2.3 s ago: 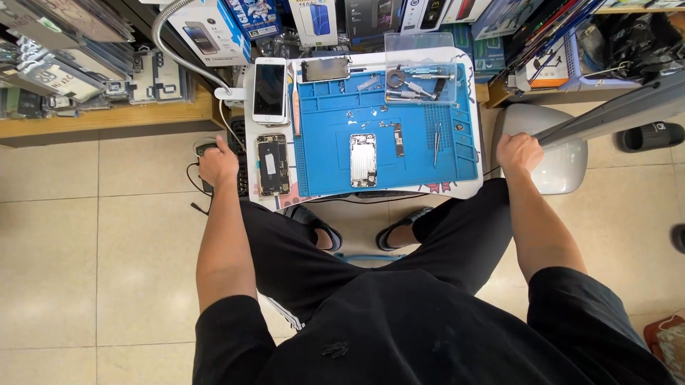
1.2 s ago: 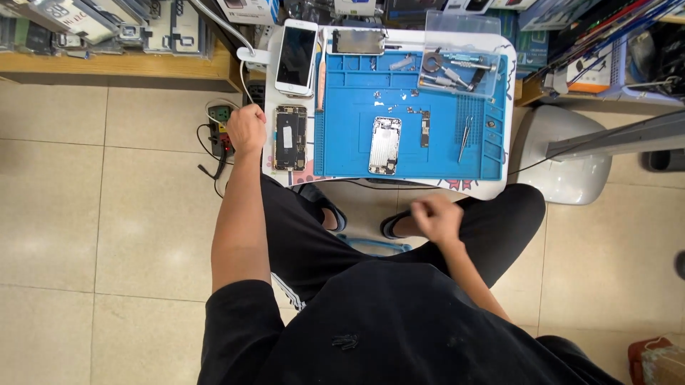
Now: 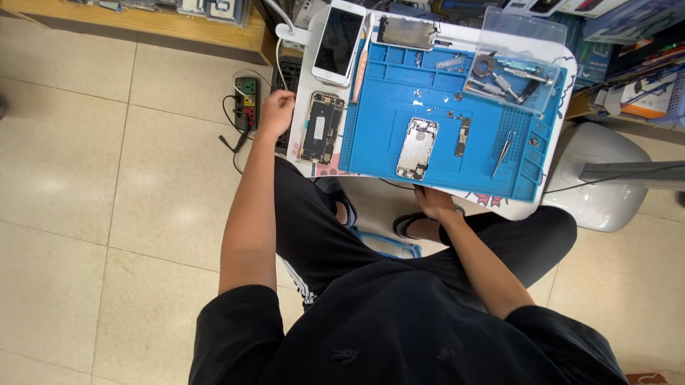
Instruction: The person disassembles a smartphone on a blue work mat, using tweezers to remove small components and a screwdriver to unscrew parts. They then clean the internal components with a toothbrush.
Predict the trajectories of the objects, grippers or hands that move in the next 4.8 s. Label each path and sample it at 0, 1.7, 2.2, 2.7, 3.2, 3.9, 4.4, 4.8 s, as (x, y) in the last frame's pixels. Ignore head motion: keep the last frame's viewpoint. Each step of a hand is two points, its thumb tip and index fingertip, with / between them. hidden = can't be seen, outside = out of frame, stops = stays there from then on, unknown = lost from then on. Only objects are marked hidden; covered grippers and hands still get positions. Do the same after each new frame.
left hand: (293, 98)/(295, 95) (293, 99)/(292, 102) (295, 102)/(295, 104) (291, 103)/(297, 109) (294, 106)/(296, 106) (295, 110)/(295, 110) (286, 102)/(285, 97) (274, 134)/(276, 127)

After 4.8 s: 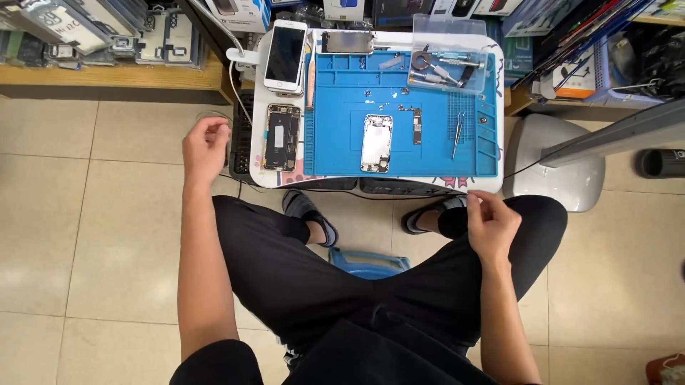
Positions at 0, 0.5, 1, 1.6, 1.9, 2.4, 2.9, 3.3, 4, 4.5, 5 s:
phone logic board: (417, 126) (417, 126) (417, 126) (416, 116) (404, 115) (381, 117) (351, 98) (350, 94) (355, 96) (359, 101) (358, 101)
curved metal tweezers: (457, 135) (457, 135) hidden hidden hidden hidden (452, 127) (430, 96) (399, 83) stops
left hand: (224, 128)/(226, 122) (306, 125)/(310, 123) (364, 96)/(366, 96) (351, 84)/(351, 84) (363, 94)/(365, 94) (375, 101)/(385, 109) (351, 81)/(348, 75) (350, 81)/(355, 81) (357, 85)/(364, 85) (363, 95)/(369, 92) (364, 94)/(369, 92)
right hand: (472, 196)/(470, 193) (445, 111)/(446, 110) (414, 117)/(412, 87) (418, 120)/(419, 91) (409, 107)/(406, 99) (400, 87)/(399, 78) (450, 119)/(456, 125) (428, 96)/(427, 92) (398, 79)/(394, 76) (393, 84)/(390, 85) (396, 80)/(393, 82)

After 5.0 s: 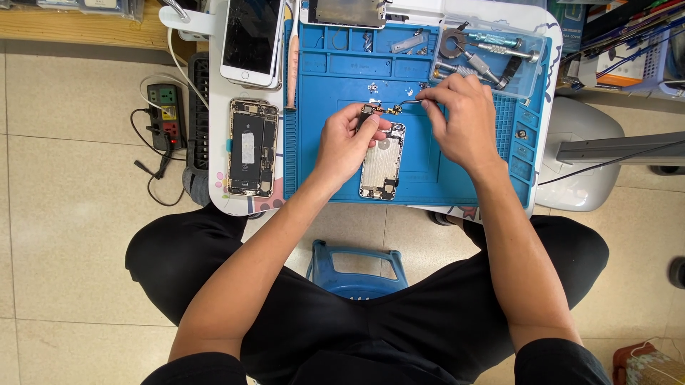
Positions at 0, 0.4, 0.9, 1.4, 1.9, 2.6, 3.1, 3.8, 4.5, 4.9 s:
phone logic board: (365, 117) (366, 117) (364, 114) (362, 116) (370, 124) (369, 124) (369, 126) (370, 125) (375, 134) (376, 136)
curved metal tweezers: (426, 102) (427, 103) (425, 106) (428, 101) (429, 110) (427, 111) (426, 111) (428, 115) (423, 125) (421, 126)
left hand: (376, 119)/(383, 113) (377, 116)/(383, 111) (373, 111)/(381, 108) (371, 109)/(379, 107) (382, 123)/(389, 120) (385, 124)/(389, 120) (386, 122)/(391, 124) (390, 121)/(393, 118) (395, 133)/(398, 131) (393, 139)/(398, 132)
right hand: (424, 99)/(420, 100) (424, 104)/(420, 102) (422, 105)/(419, 104) (428, 98)/(422, 97) (427, 106)/(421, 108) (424, 107)/(419, 109) (422, 109)/(417, 111) (410, 116)/(403, 110) (405, 133)/(401, 133) (410, 136)/(401, 134)

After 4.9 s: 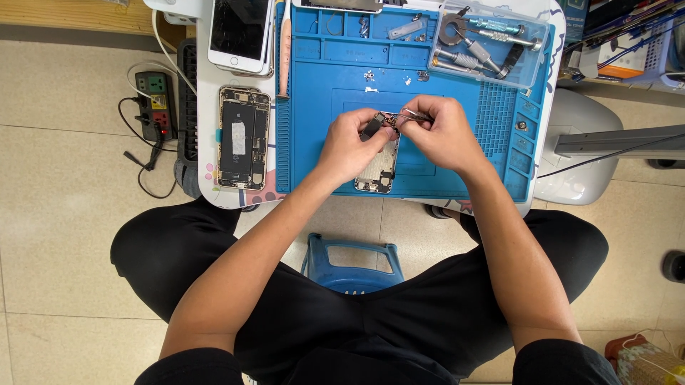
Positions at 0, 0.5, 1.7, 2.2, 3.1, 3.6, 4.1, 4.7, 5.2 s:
phone logic board: (371, 126) (372, 126) (372, 126) (368, 122) (365, 116) (365, 118) (366, 117) (367, 117) (347, 105)
curved metal tweezers: (418, 117) (418, 117) (414, 116) (419, 111) (425, 102) (422, 104) (422, 103) (429, 100) (436, 105)
small black flex cable: hidden hidden hidden hidden hidden hidden hidden (400, 109) (417, 114)
left hand: (390, 130)/(394, 123) (389, 130)/(393, 124) (392, 128)/(394, 126) (387, 121)/(391, 128) (383, 114)/(391, 120) (387, 115)/(392, 122) (388, 114)/(393, 121) (384, 119)/(387, 105) (349, 94)/(357, 78)
right hand: (407, 126)/(398, 125) (407, 127)/(398, 127) (406, 127)/(395, 127) (404, 118)/(397, 119) (401, 118)/(401, 118) (404, 117)/(401, 120) (401, 118)/(399, 114) (411, 113)/(408, 111) (425, 118)/(426, 114)

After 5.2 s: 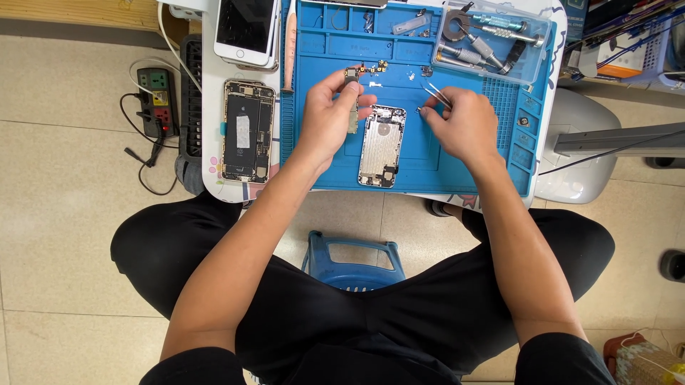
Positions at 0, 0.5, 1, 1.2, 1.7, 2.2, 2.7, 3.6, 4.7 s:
phone logic board: (352, 98) (316, 68) (253, 47) (266, 50) (285, 62) (330, 83) (355, 104) stops
curved metal tweezers: (441, 97) (481, 113) (473, 116) stops
white and peach toothbrush: (290, 44) (290, 44) (290, 56) (290, 61) (290, 72) (428, 122) (408, 134) (397, 139) (397, 138)
left hand: (354, 87)/(362, 71) (312, 49)/(313, 40) (231, 24)/(241, 6) (243, 27)/(258, 11) (269, 40)/(283, 33) (320, 63)/(334, 53) (352, 90)/(365, 73) (353, 90)/(368, 72) (356, 87)/(373, 70)
right hand: (429, 113)/(430, 108) (482, 113)/(485, 110) (346, 77)/(339, 79) (283, 38)/(300, 51) (301, 70)/(326, 103) (449, 122)/(428, 124) (415, 144)/(406, 133) (407, 143)/(398, 133) (403, 144)/(396, 133)

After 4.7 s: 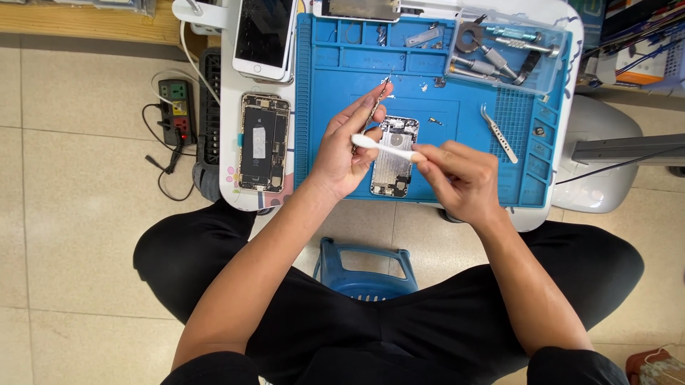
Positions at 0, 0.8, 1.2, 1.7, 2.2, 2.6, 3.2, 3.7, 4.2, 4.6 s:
phone logic board: (371, 115) (372, 121) (377, 125) (375, 118) (382, 127) (380, 124) (371, 119) (372, 119) (376, 118) (380, 128)
white and peach toothbrush: (412, 156) (436, 127) (452, 125) (458, 130) (459, 122) (490, 117) (422, 141) (417, 148) (438, 131) (435, 136)
left hand: (371, 101)/(388, 84) (372, 104)/(388, 90) (378, 105)/(394, 94) (376, 103)/(390, 90) (385, 107)/(401, 95) (383, 109)/(396, 95) (374, 98)/(390, 80) (373, 101)/(388, 87) (376, 100)/(391, 84) (379, 103)/(393, 91)
right hand: (418, 158)/(410, 147) (439, 135)/(442, 120) (453, 131)/(462, 117) (458, 136)/(464, 123) (465, 128)/(473, 115) (496, 130)/(493, 115) (431, 145)/(420, 138) (425, 150)/(419, 145) (442, 136)/(439, 126) (443, 142)/(439, 138)

